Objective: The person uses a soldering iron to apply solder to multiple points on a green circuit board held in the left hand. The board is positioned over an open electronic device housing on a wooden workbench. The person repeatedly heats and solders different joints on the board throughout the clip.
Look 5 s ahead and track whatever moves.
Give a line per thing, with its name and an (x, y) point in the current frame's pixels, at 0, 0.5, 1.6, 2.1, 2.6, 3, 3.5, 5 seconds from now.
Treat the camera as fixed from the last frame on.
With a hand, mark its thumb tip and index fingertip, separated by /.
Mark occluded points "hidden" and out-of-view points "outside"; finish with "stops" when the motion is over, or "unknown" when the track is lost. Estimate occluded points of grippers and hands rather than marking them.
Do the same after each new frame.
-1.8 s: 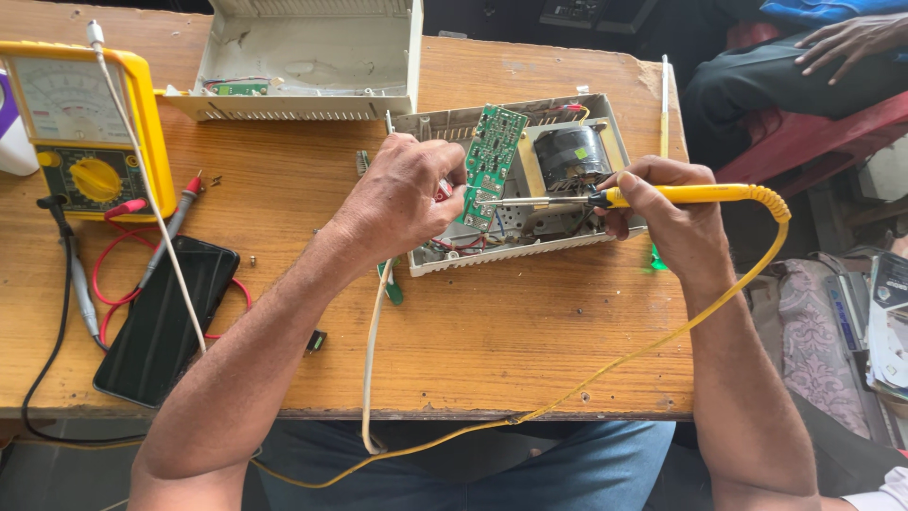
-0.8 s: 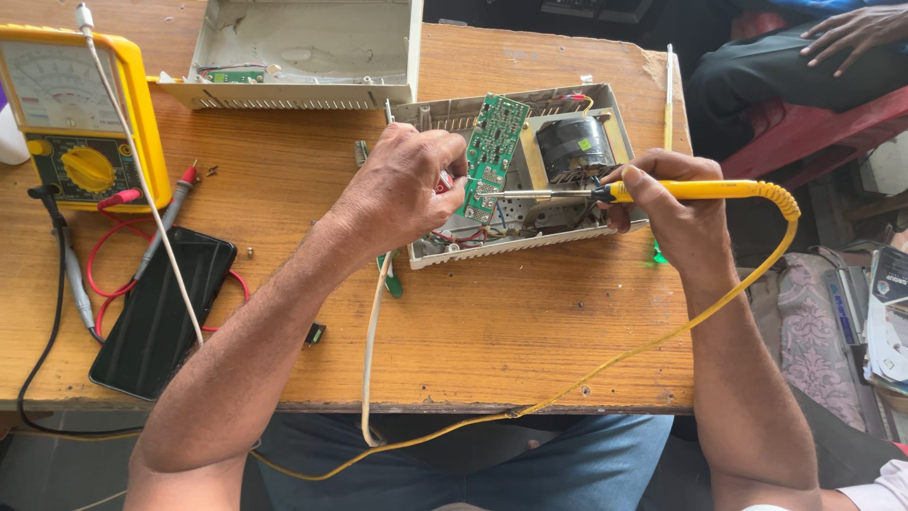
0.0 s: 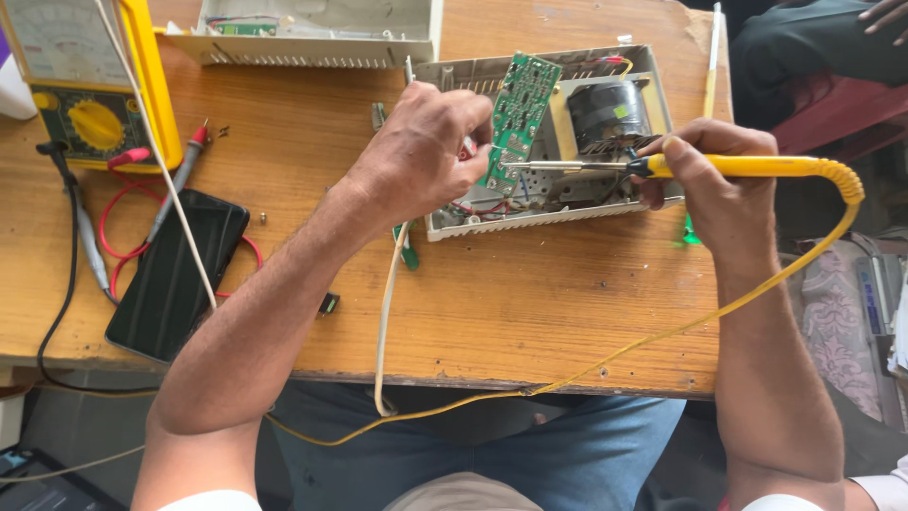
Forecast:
yellow soldering iron: (681, 166) (685, 167) (672, 201) (654, 234) (651, 235) (638, 253) (624, 267) (629, 270)
right hand: (673, 143)/(653, 159) (680, 141)/(659, 158) (660, 181)/(650, 188) (649, 220)/(644, 217) (646, 223)/(644, 221) (622, 243)/(634, 228) (607, 253)/(619, 240) (614, 255)/(625, 243)

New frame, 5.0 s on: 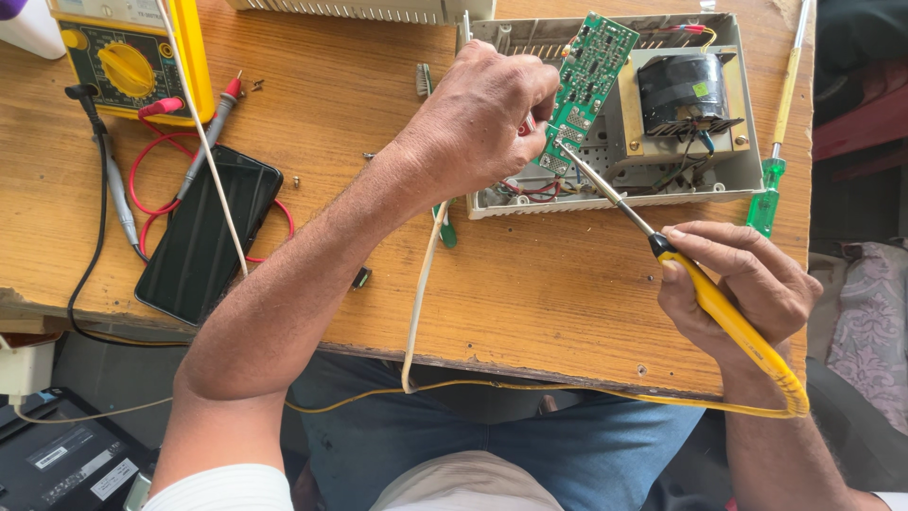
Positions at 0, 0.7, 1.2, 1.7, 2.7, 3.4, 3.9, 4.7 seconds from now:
yellow soldering iron: (678, 265) (673, 265) (678, 264) (685, 261) (704, 248) (703, 248) (714, 248) (736, 216)
left hand: (536, 126)/(531, 127) (535, 125)/(529, 125) (536, 126)/(531, 126) (537, 125)/(532, 126) (538, 121)/(532, 126) (540, 123)/(533, 127) (549, 135)/(544, 131) (553, 139)/(548, 130)
right hand: (663, 249)/(677, 237) (659, 250)/(672, 237) (665, 248)/(676, 236) (671, 243)/(685, 232) (693, 236)/(698, 220) (696, 240)/(701, 225) (711, 231)/(710, 226) (757, 193)/(725, 206)

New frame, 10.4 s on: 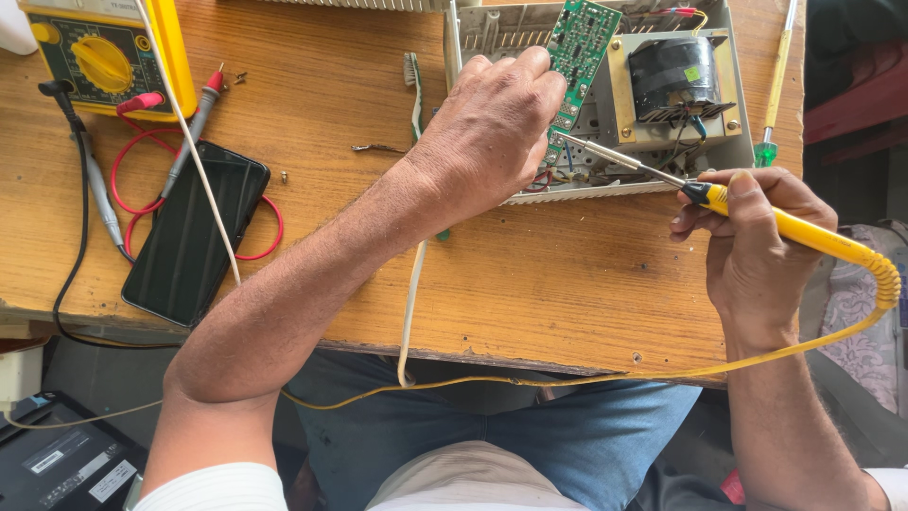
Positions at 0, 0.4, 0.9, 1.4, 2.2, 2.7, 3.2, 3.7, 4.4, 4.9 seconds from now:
yellow soldering iron: (724, 200) (720, 203) (715, 209) (711, 216) (692, 239) (696, 239) (695, 230) (703, 233) (653, 266) (640, 273)
left hand: (540, 124)/(547, 110) (536, 125)/(544, 111) (537, 128)/(545, 116) (536, 125)/(545, 111) (534, 114)/(552, 41) (534, 117)/(558, 55) (526, 117)/(553, 59) stops
right hand: (746, 175)/(714, 193) (742, 178)/(709, 194) (734, 184)/(705, 199) (724, 192)/(700, 202) (691, 217)/(688, 210) (697, 216)/(693, 215) (686, 218)/(690, 207) (692, 215)/(696, 209) (646, 247)/(658, 239) (625, 263)/(643, 249)

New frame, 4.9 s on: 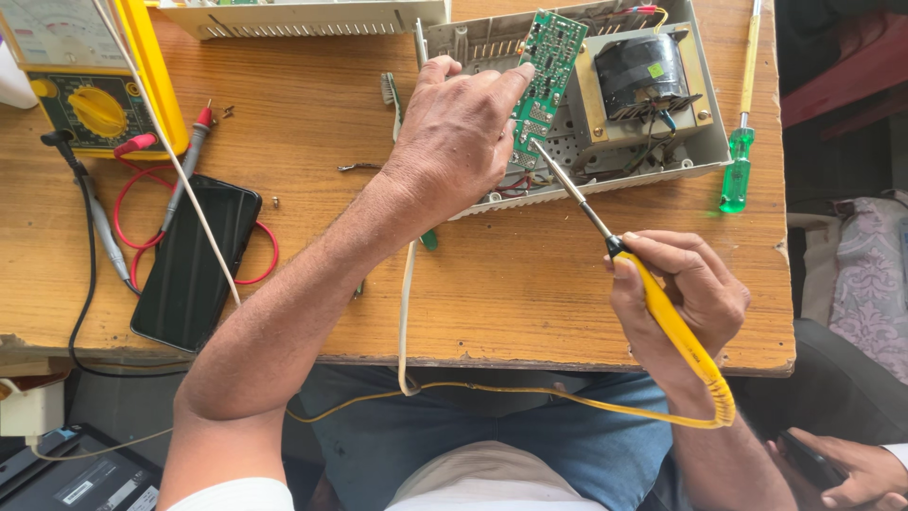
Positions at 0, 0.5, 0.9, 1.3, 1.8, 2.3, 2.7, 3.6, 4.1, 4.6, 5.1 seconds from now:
yellow soldering iron: (630, 267) (631, 265) (633, 264) (651, 259) (642, 262) (638, 261) (652, 264) (667, 251) (658, 245) (650, 242) (653, 240)
left hand: (506, 123)/(524, 66) (506, 126)/(527, 65) (504, 124)/(522, 57) (505, 124)/(524, 59) (507, 122)/(524, 58) (508, 119)/(525, 60) (507, 118)/(518, 89) (495, 138)/(495, 122) (494, 138)/(497, 132) (496, 143)/(498, 131) (493, 136)/(486, 135)
right hand: (614, 258)/(630, 243) (610, 263)/(624, 243) (611, 262)/(626, 226) (631, 258)/(651, 224) (625, 254)/(643, 232) (615, 264)/(635, 228) (632, 258)/(653, 231) (677, 232)/(657, 223) (669, 228)/(645, 222) (658, 223)/(636, 218) (664, 220)/(638, 218)

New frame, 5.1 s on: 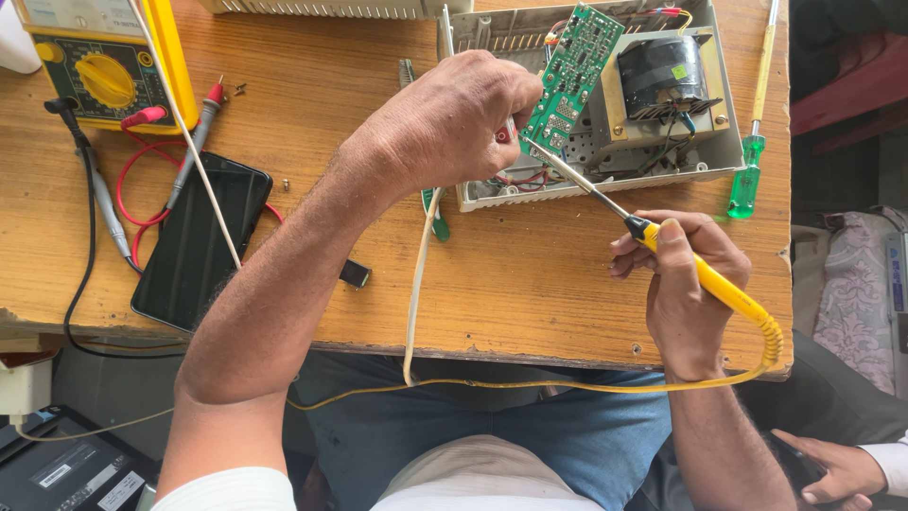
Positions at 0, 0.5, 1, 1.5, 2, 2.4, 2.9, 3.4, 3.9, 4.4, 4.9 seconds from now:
right hand: (671, 222)/(644, 219) (674, 218)/(644, 218) (675, 219)/(643, 219) (675, 220)/(645, 219) (674, 220)/(645, 220) (674, 219)/(644, 221) (674, 220)/(642, 220) (673, 220)/(642, 220) (676, 219)/(645, 219) (657, 229)/(641, 218) (651, 231)/(637, 220)

